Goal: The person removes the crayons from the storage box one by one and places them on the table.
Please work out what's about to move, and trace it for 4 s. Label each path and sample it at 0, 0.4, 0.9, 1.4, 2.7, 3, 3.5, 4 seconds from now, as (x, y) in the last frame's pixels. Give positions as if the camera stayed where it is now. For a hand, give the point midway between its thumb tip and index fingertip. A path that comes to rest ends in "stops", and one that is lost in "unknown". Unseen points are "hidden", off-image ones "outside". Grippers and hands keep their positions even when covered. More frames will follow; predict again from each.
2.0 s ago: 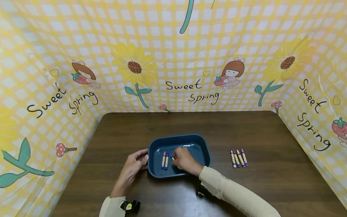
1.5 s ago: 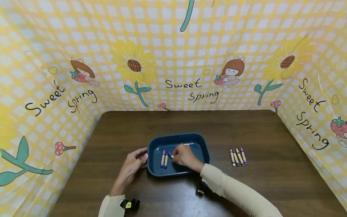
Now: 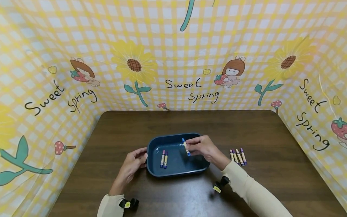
blue crayon: (186, 147) (194, 144) (210, 142) (227, 146) (254, 153) (252, 156) (248, 156) (247, 155)
right hand: (179, 145) (188, 141) (203, 140) (220, 143) (248, 152) (246, 154) (240, 153) (240, 153)

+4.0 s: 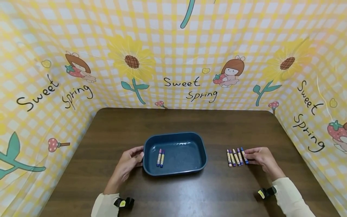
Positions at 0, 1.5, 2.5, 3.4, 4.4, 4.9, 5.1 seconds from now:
right hand: (237, 153) (239, 152) (230, 142) (207, 135) (173, 137) (161, 142) (157, 143)

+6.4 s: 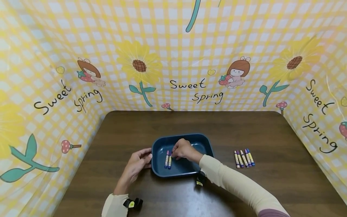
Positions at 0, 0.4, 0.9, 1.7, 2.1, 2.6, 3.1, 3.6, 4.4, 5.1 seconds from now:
purple crayon: (170, 160) (170, 160) (171, 159) (173, 158) (177, 157) (185, 153) (187, 150) (193, 147) (206, 144) (225, 145)
right hand: (166, 155) (164, 158) (166, 159) (171, 160) (169, 154) (176, 149) (178, 145) (185, 143) (198, 139) (217, 139)

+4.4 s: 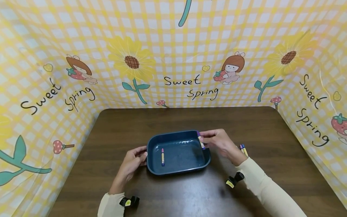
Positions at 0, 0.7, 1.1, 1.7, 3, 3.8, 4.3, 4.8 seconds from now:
purple crayon: (201, 141) (220, 141) (227, 143) (239, 143) (254, 149) stops
right hand: (193, 136) (212, 136) (218, 138) (230, 138) (245, 144) (244, 147) stops

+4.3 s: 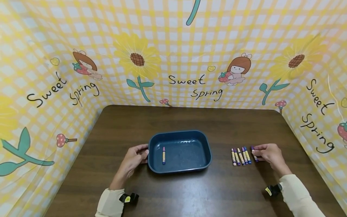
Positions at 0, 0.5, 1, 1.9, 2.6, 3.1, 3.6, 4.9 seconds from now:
right hand: (245, 150) (246, 151) (247, 149) (250, 140) (230, 133) (219, 130) (210, 129) (178, 135)

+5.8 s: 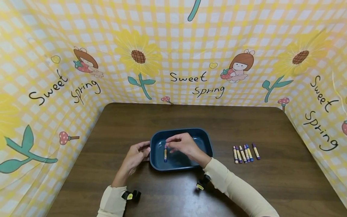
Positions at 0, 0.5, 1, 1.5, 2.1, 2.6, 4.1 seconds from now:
pink crayon: (165, 154) (165, 154) (165, 154) (165, 154) (166, 152) (167, 152) (180, 142)
right hand: (161, 142) (158, 145) (160, 147) (160, 152) (158, 154) (162, 153) (174, 140)

